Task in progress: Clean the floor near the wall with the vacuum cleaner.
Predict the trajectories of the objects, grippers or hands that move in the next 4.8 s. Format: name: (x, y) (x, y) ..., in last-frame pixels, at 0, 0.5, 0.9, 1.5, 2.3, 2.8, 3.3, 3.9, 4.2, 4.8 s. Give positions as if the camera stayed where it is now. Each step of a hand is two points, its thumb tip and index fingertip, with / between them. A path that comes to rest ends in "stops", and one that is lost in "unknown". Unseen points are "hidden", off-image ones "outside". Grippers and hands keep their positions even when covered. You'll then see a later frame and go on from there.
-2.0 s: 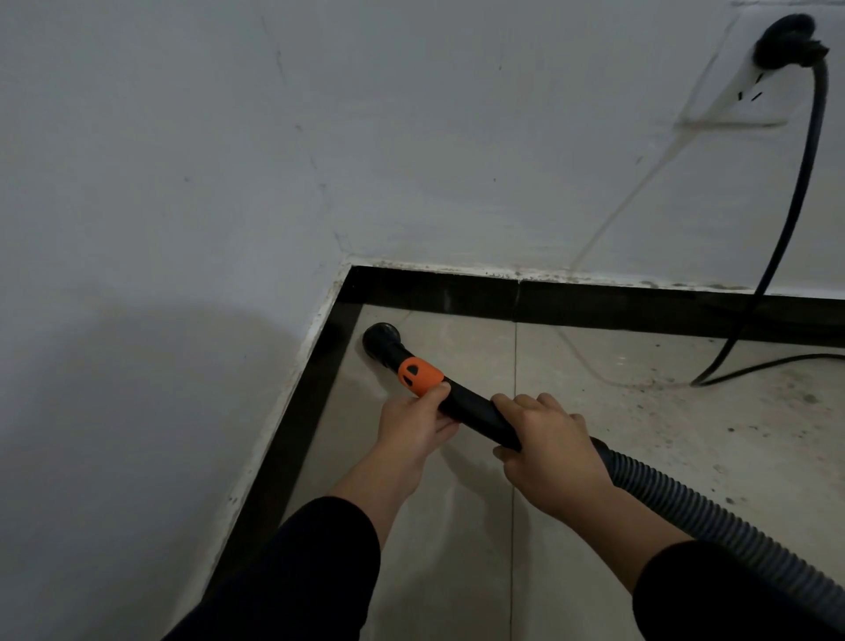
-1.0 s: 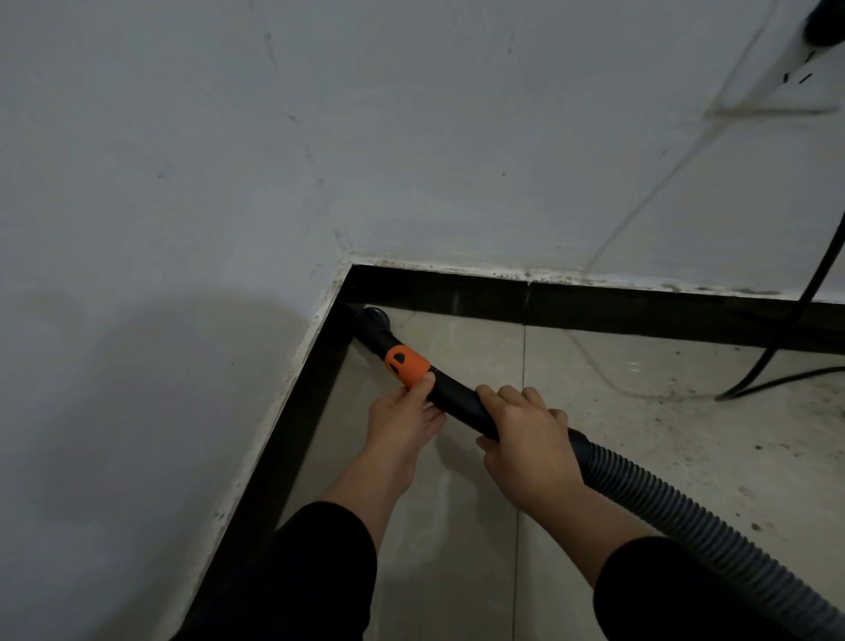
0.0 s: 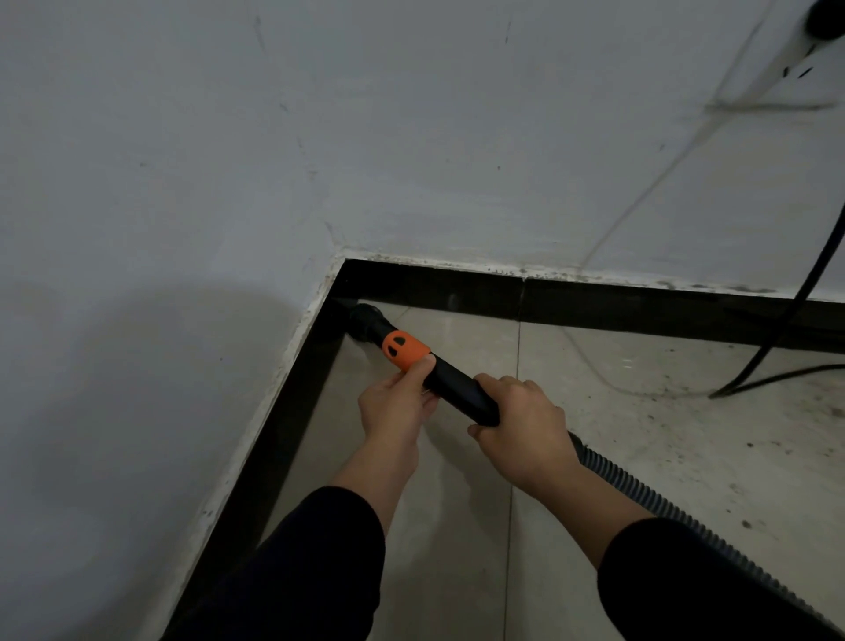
black vacuum hose with orange collar and round brush nozzle: (459, 390) (463, 393) (486, 397) (478, 393) (452, 381) (509, 399) (574, 423) (643, 457) (661, 474) (703, 541)
left hand: (431, 362)/(426, 367) (434, 364)/(431, 371) (458, 366)/(456, 372) (447, 358)/(443, 365) (423, 353)/(421, 359) (480, 364)/(476, 373) (544, 386)/(537, 391) (609, 408)/(603, 419) (627, 422)/(618, 437) (657, 482)/(654, 501)
right hand: (472, 415)/(466, 386) (478, 418)/(471, 381) (500, 423)/(497, 383) (486, 418)/(484, 380) (464, 402)/(464, 367) (522, 423)/(524, 379) (587, 454)/(593, 414) (658, 489)/(666, 446) (681, 512)/(689, 466) (730, 587)/(734, 529)

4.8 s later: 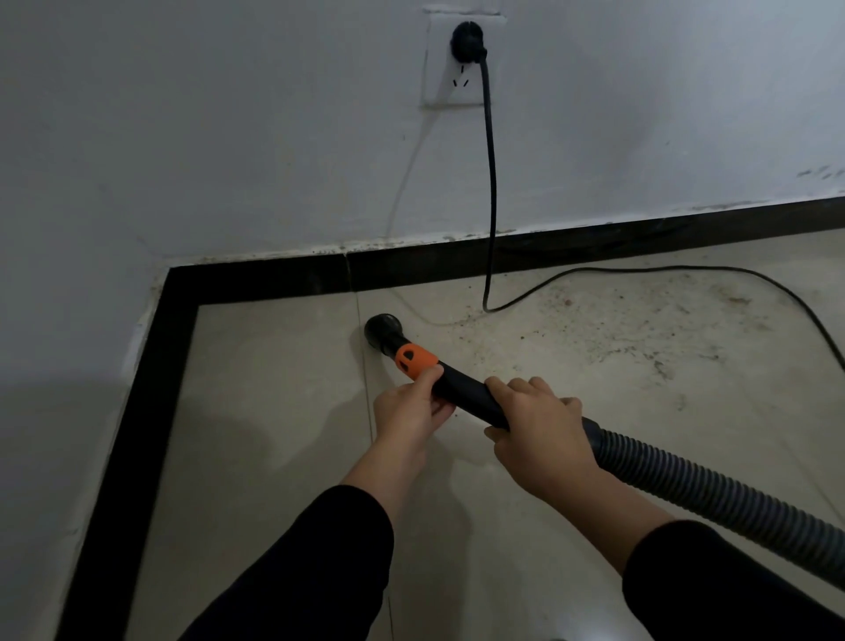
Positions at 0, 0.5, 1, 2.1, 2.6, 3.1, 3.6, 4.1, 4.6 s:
black vacuum hose with orange collar and round brush nozzle: (470, 394) (500, 418) (539, 446) (694, 562) (758, 592) (731, 549) (717, 517) (723, 496) (699, 475)
left hand: (441, 369)/(442, 381) (470, 394)/(467, 405) (505, 424)/(504, 434) (650, 549)/(644, 557) (721, 589)/(713, 595) (689, 533)/(686, 543) (675, 494)/(675, 505) (683, 472)/(683, 479) (664, 450)/(662, 459)
right hand: (485, 413)/(483, 380) (522, 441)/(517, 407) (570, 472)/(560, 437) (753, 591)/(698, 531) (844, 618)/(766, 560) (803, 577)/(745, 519) (782, 548)/(737, 495) (786, 528)/(749, 483) (751, 505)/(723, 465)

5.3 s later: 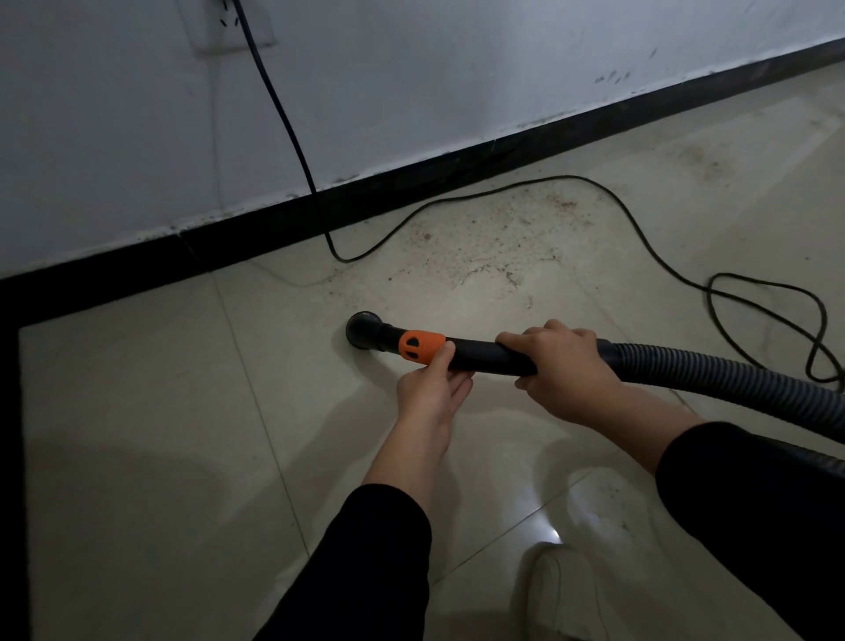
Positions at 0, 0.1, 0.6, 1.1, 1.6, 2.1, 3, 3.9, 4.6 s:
black vacuum hose with orange collar and round brush nozzle: (483, 357) (476, 358) (432, 355) (390, 345) (385, 339) (413, 343) (467, 356) (408, 323) (386, 301)
left hand: (455, 346)/(458, 356) (447, 347)/(449, 357) (401, 342)/(405, 350) (359, 332)/(364, 339) (355, 324)/(362, 331) (382, 327)/(389, 335) (439, 339)/(442, 347) (381, 309)/(385, 315) (361, 285)/(369, 289)
right hand: (517, 365)/(497, 340) (509, 366)/(489, 342) (458, 368)/(447, 340) (412, 359)/(406, 331) (407, 355)/(399, 319) (437, 358)/(428, 325) (490, 374)/(482, 341) (425, 339)/(420, 307) (405, 315)/(400, 288)

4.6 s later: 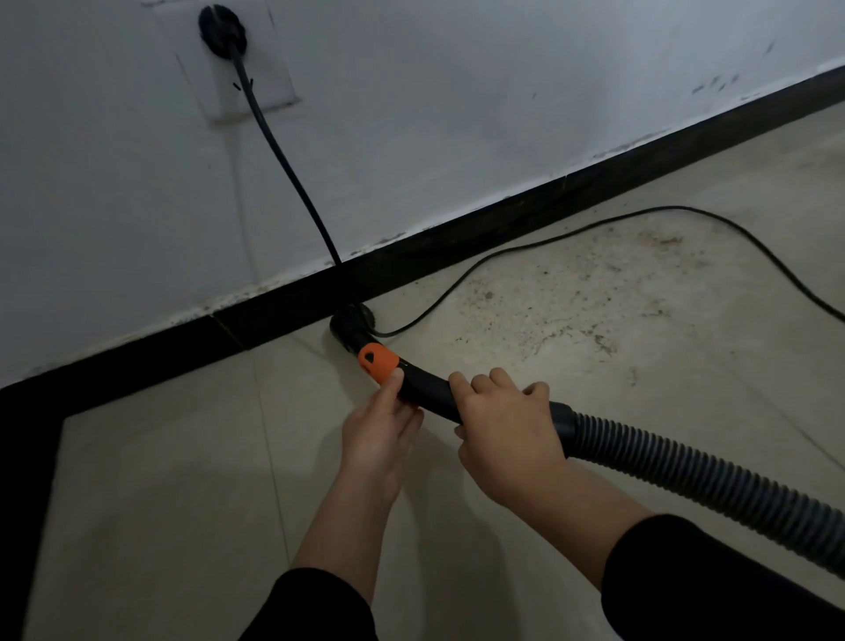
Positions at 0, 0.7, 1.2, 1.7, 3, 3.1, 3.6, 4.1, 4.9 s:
black vacuum hose with orange collar and round brush nozzle: (433, 393) (454, 382) (478, 409) (509, 430) (602, 483) (608, 490) (653, 517) (747, 568) outside
left hand: (401, 372)/(411, 376) (424, 362)/(434, 363) (445, 386)/(454, 390) (473, 402)/(479, 411) (561, 448)/(566, 462) (568, 453)/(571, 467) (605, 476)/(604, 491) (683, 518)/(691, 543) outside/(839, 626)
right hand: (458, 413)/(451, 374) (480, 401)/(474, 365) (504, 434)/(498, 389) (541, 455)/(529, 411) (636, 522)/(627, 469) (645, 531)/(634, 477) (714, 567)/(689, 499) (829, 631)/(782, 546) outside

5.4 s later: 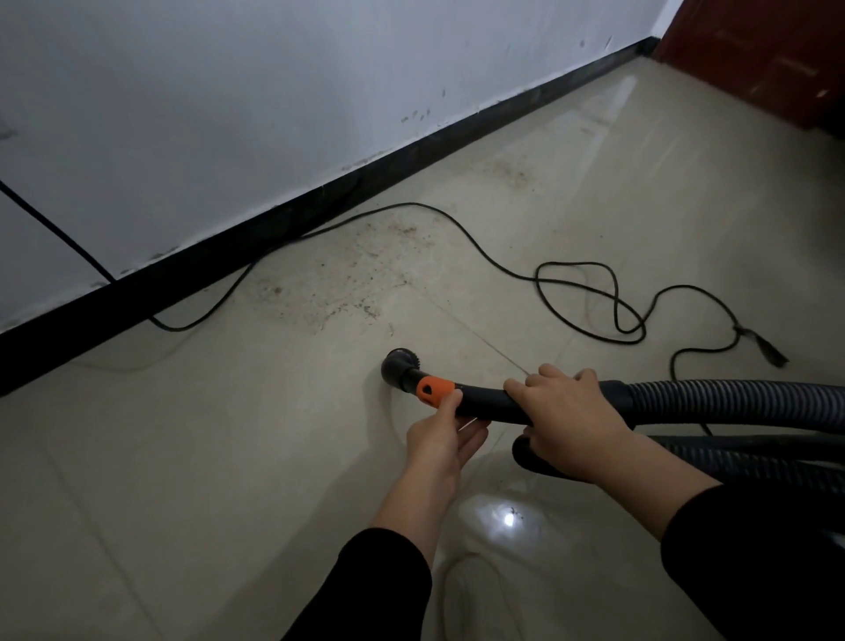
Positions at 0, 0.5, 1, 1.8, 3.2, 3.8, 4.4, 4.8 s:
black vacuum hose with orange collar and round brush nozzle: (490, 403) (478, 372) (482, 340) (443, 331) (420, 323) (387, 335) (360, 334) (340, 330)
left hand: (462, 394)/(468, 403) (452, 364)/(458, 374) (457, 329)/(456, 345) (418, 322)/(421, 333) (396, 314)/(401, 325) (363, 327)/(368, 337) (334, 325)/(340, 335) (312, 321)/(319, 330)
right hand: (526, 413)/(507, 388) (512, 380)/(498, 361) (518, 338)/(500, 328) (472, 335)/(459, 323) (446, 327)/(435, 313) (416, 339)/(402, 322) (387, 340)/(375, 324) (364, 338)/(354, 318)

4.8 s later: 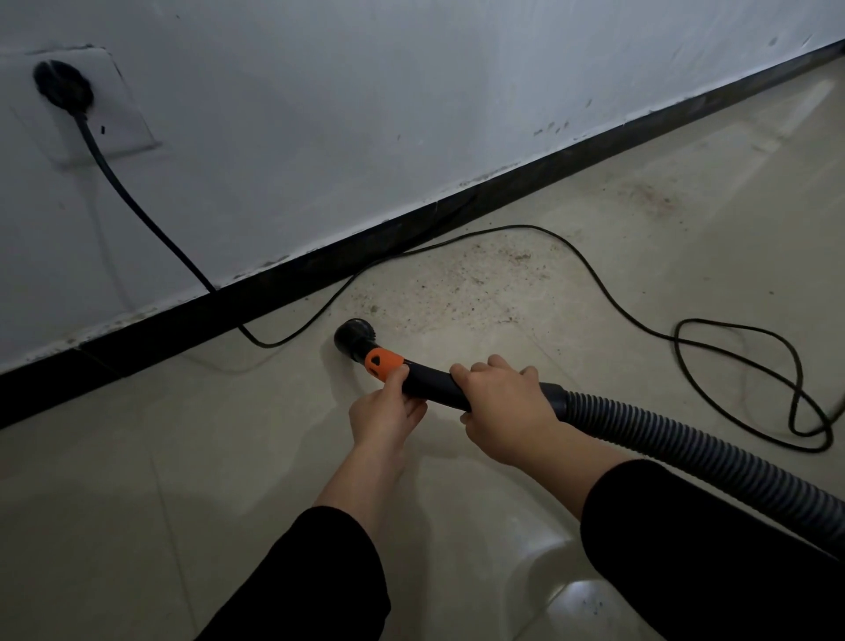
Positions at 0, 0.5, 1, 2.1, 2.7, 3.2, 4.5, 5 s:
black vacuum hose with orange collar and round brush nozzle: (437, 386) (419, 375) (434, 373) (491, 382) (521, 377) (548, 382) (621, 399) (654, 416)
left hand: (408, 370)/(414, 382) (391, 358)/(399, 369) (404, 355)/(411, 365) (459, 364)/(468, 375) (491, 358)/(498, 368) (519, 361)/(525, 372) (591, 377)/(598, 390) (622, 392)/(630, 408)
right hand: (464, 403)/(455, 375) (447, 393)/(438, 365) (460, 389)/(454, 363) (519, 400)/(512, 372) (549, 396)/(541, 367) (579, 401)/(569, 371) (653, 423)/(645, 392) (695, 441)/(682, 410)

